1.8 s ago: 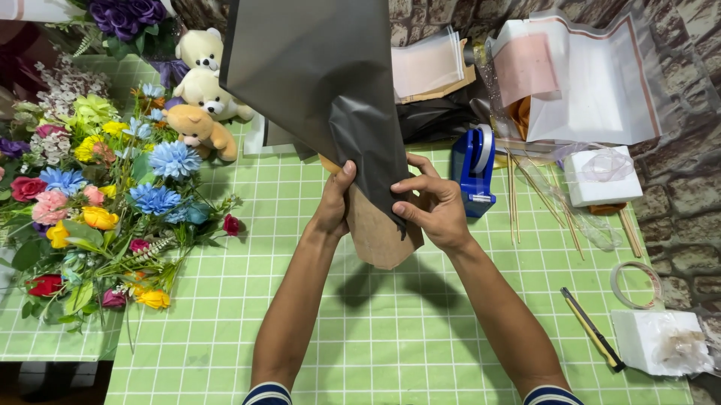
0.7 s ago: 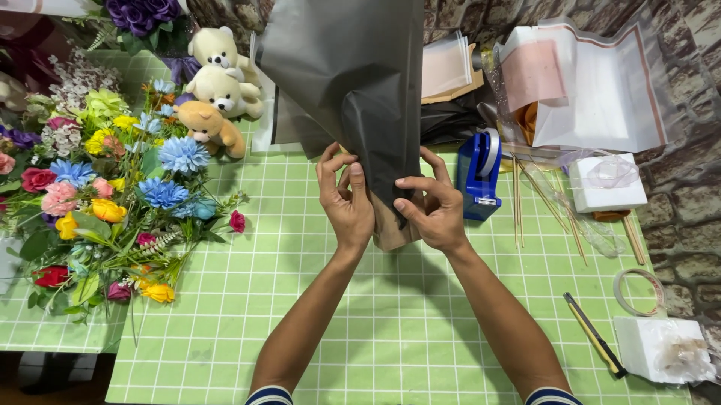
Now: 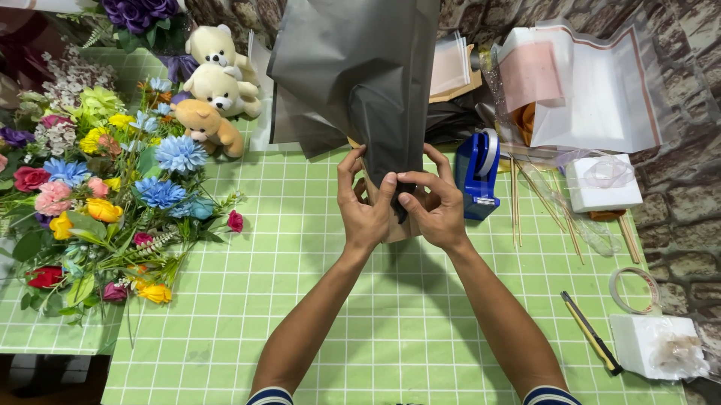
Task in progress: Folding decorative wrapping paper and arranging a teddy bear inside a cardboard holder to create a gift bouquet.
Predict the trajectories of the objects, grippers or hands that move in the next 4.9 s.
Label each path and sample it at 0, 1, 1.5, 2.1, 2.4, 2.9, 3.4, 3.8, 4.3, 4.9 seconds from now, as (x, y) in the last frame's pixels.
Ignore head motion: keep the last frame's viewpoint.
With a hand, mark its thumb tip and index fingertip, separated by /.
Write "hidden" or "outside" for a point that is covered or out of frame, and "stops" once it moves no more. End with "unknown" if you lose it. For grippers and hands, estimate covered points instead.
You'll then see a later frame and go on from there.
teddy bear bouquet in cardboard holder with black wrapping: (379, 118) (372, 113) (396, 115) (388, 111) (401, 117) (403, 118) (406, 121) (429, 125) (416, 120) (431, 123)
left hand: (393, 173)/(361, 145) (383, 169)/(353, 141) (403, 179)/(371, 146) (399, 177)/(367, 144) (411, 185)/(382, 150) (412, 185)/(383, 150) (407, 180)/(383, 151) (427, 194)/(401, 156) (409, 179)/(388, 146) (426, 198)/(397, 155)
right hand: (404, 194)/(403, 178) (488, 224)/(488, 231) (422, 185)/(420, 148) (432, 195)/(440, 158) (419, 185)/(419, 175) (418, 175)/(428, 165) (427, 178)/(458, 156) (419, 177)/(466, 152) (436, 176)/(461, 163) (427, 183)/(452, 158)

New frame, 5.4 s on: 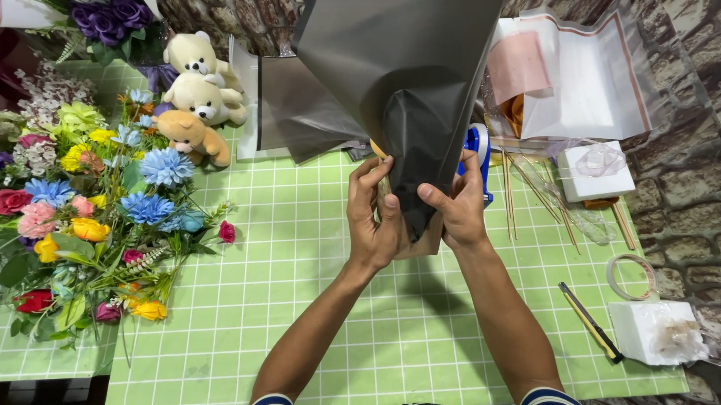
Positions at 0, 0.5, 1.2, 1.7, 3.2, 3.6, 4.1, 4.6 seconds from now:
teddy bear bouquet in cardboard holder with black wrapping: (417, 121) (399, 141) (368, 140) (375, 137) (398, 146) (395, 151) (378, 143) (377, 140)
left hand: (391, 191)/(390, 161) (411, 200)/(401, 180) (378, 174)/(395, 183) (379, 175)/(396, 178) (405, 204)/(397, 191) (386, 196)/(399, 179) (372, 191)/(393, 170) (371, 179)/(393, 167)
right hand: (421, 184)/(446, 157) (418, 197)/(415, 152) (406, 226)/(436, 188) (480, 173)/(469, 180) (415, 240)/(430, 249) (404, 244)/(450, 242) (411, 286)/(395, 243) (429, 277)/(422, 258)

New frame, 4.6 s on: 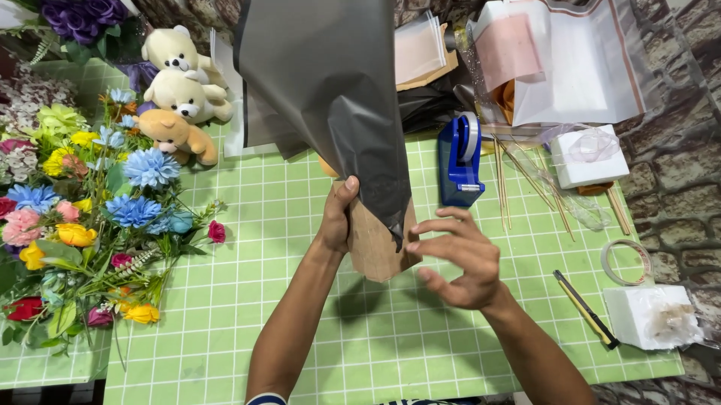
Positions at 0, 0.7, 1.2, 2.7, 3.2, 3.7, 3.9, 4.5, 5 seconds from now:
teddy bear bouquet in cardboard holder with black wrapping: (360, 133) (349, 126) (344, 124) (379, 126) (360, 133) (341, 131) (350, 129) (399, 142) (405, 162)
left hand: (356, 174)/(379, 160) (362, 176)/(360, 162) (370, 174)/(353, 149) (392, 186)/(372, 168) (362, 178)/(379, 174) (328, 187)/(371, 162) (344, 189)/(371, 164) (396, 234)/(372, 157) (394, 242)/(381, 175)
right hand: (417, 273)/(410, 253) (484, 173)/(476, 177) (465, 219)/(465, 228) (401, 186)/(418, 198) (404, 194)/(394, 181) (391, 267)/(387, 260) (403, 214)/(404, 201) (381, 224)/(387, 169) (591, 61)/outside

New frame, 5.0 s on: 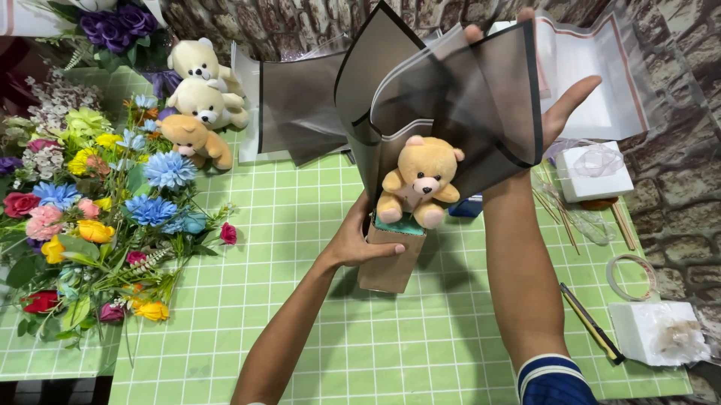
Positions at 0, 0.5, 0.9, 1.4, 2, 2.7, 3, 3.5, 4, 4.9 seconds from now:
teddy bear bouquet in cardboard holder with black wrapping: (417, 169) (415, 168) (388, 145) (370, 143) (386, 147) (258, 124) (239, 128) (226, 125) (294, 127) (346, 135)
left hand: (403, 246)/(392, 181) (402, 250)/(399, 200) (389, 231)/(374, 180) (384, 217)/(358, 167) (391, 224)/(369, 169) (297, 188)/(247, 147) (285, 195)/(236, 151) (281, 200)/(228, 152) (335, 222)/(297, 179) (366, 237)/(339, 195)
right hand: (597, 78)/(528, 13) (520, 93)/(458, 65) (456, 148)/(406, 138) (468, 178)/(431, 116) (548, 124)/(480, 35) (401, 202)/(383, 187) (402, 199)/(384, 186) (399, 200)/(382, 189) (347, 192)/(349, 172) (366, 156)/(352, 100)

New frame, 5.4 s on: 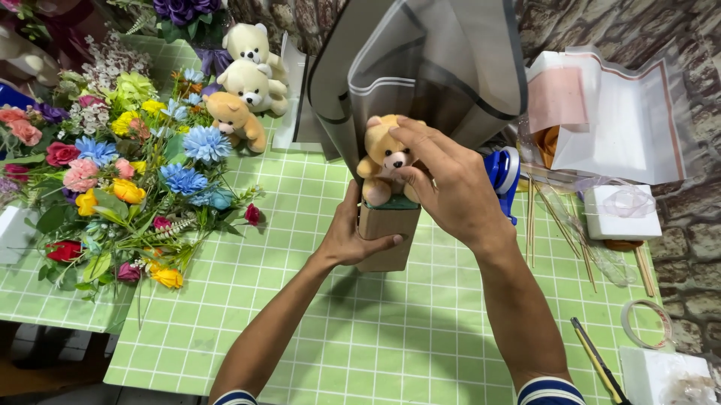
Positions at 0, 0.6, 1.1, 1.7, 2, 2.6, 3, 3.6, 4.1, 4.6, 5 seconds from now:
teddy bear bouquet in cardboard holder with black wrapping: (394, 141) (366, 126) (375, 133) (272, 104) (261, 102) (254, 96) stops
translucent gray wrapping sheet with black border: (311, 126) (311, 126) (311, 126) (311, 126) (311, 126) (311, 126) (311, 126) (311, 126) (311, 126) (351, 98) (352, 109)
left hand: (397, 236)/(376, 188) (382, 216)/(352, 165) (383, 223)/(355, 178) (317, 182)/(269, 134) (306, 176)/(256, 126) (303, 180)/(245, 166) (377, 192)/(374, 194) (365, 181)/(367, 193) (361, 181)/(361, 182) (360, 182)/(360, 185) (366, 180)/(371, 199)
right hand: (392, 162)/(390, 129) (415, 183)/(416, 167) (379, 199)/(409, 137) (408, 211)/(411, 176) (410, 219)/(404, 193) (410, 219)/(400, 204) (416, 216)/(412, 222) (394, 234)/(394, 233) (404, 180)/(403, 178) (403, 113)/(411, 111) (400, 149)/(409, 145)

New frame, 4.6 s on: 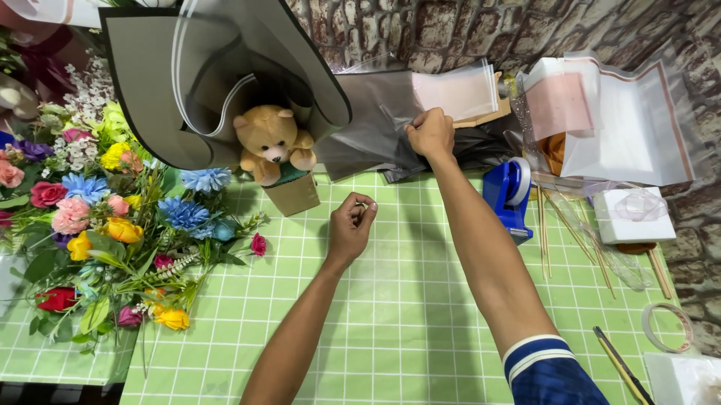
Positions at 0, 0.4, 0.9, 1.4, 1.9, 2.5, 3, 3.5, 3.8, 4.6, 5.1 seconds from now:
translucent gray wrapping sheet with black border: (367, 124) (383, 136) (406, 167) (418, 208) (422, 258) (437, 244) (435, 234) (436, 221) (439, 219) (467, 216) (415, 176)
left hand: (374, 204)/(373, 207) (381, 203)/(386, 221) (380, 220)/(388, 236) (370, 226)/(377, 222) (388, 257)/(368, 220) (417, 246)/(412, 224) (436, 239)/(431, 253) (443, 233)/(438, 243) (445, 234)/(437, 236) (463, 225)/(457, 232) (407, 188)/(414, 194)
right hand: (409, 127)/(417, 125) (411, 166)/(419, 161) (414, 236)/(420, 229) (412, 280)/(424, 271) (442, 266)/(447, 251) (449, 265)/(441, 255) (438, 276)/(444, 246) (435, 285)/(440, 274) (437, 278)/(438, 271) (463, 218)/(469, 220) (428, 282)/(427, 271)

